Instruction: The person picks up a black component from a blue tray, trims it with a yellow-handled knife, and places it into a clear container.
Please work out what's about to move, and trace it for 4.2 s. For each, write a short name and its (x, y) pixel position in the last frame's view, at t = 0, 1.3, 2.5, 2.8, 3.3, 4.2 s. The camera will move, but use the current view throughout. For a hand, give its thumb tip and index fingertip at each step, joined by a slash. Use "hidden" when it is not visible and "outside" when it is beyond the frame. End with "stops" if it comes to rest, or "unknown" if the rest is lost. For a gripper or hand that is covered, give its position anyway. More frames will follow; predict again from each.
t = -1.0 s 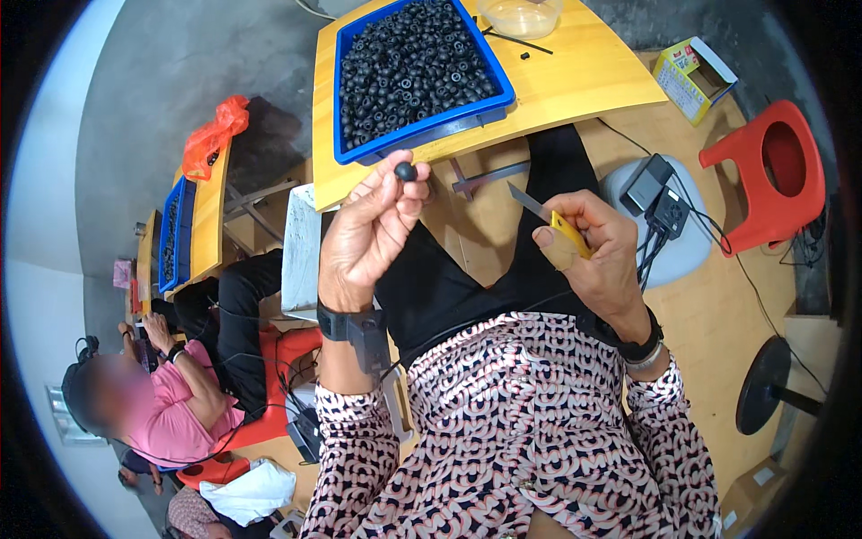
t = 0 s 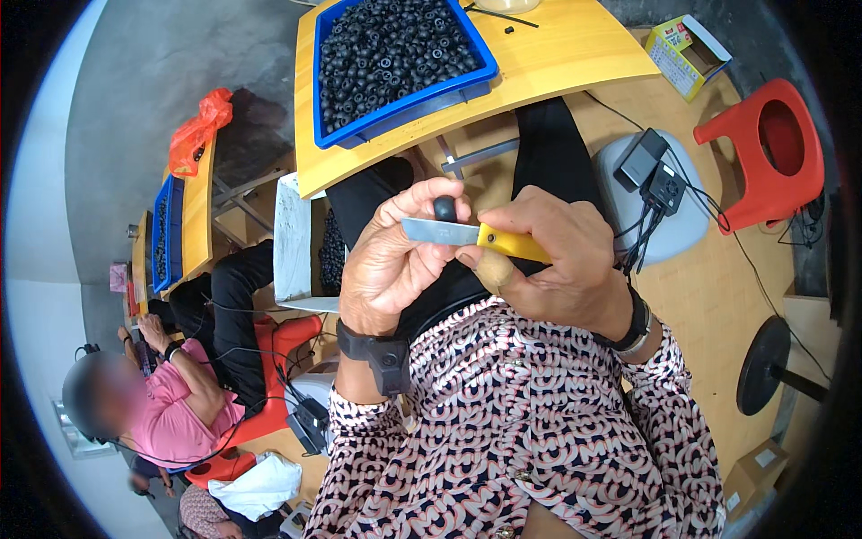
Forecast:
yellow-handled knife: (482, 236) (478, 236) (514, 192) (556, 171) (501, 217) (495, 203)
small black rounded component: (444, 209) (447, 215) (453, 245) (449, 231) (460, 233) (468, 231)
left hand: (416, 221)/(455, 182) (420, 222)/(456, 189) (429, 230)/(448, 213) (423, 227)/(445, 210) (439, 224)/(456, 201) (451, 226)/(464, 210)
right hand: (478, 257)/(497, 220) (478, 254)/(493, 220) (500, 218)/(518, 194) (549, 187)/(555, 173) (479, 258)/(491, 226) (469, 233)/(504, 238)

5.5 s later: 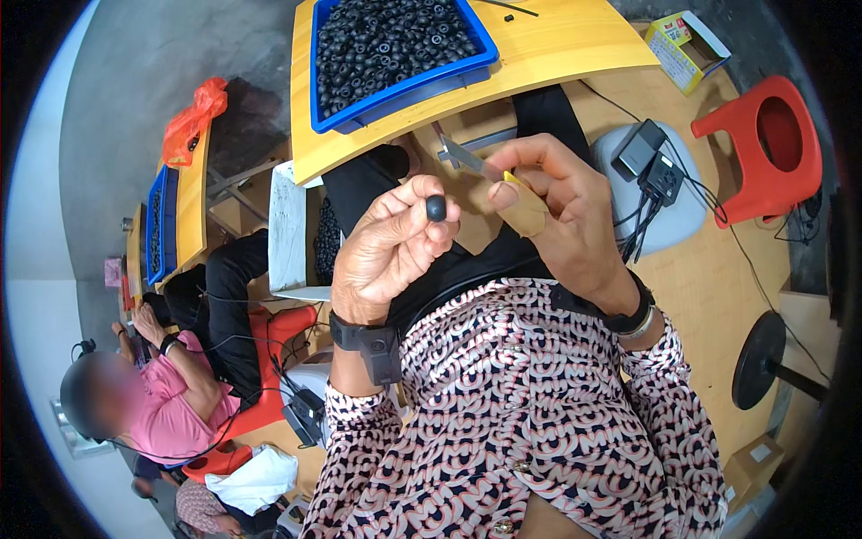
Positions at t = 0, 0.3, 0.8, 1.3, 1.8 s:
yellow-handled knife: (505, 177) (508, 193) (522, 181) (530, 183) (535, 186)
small black rounded component: (436, 208) (418, 211) (273, 223) hidden hidden
left hand: (415, 206)/(437, 187) (393, 213)/(415, 194) (268, 234)/(272, 225) (327, 112)/(329, 107) (371, 67)/(356, 80)
right hand: (492, 194)/(497, 167) (498, 205)/(512, 182) (512, 193)/(524, 177) (519, 198)/(530, 177) (526, 201)/(536, 184)

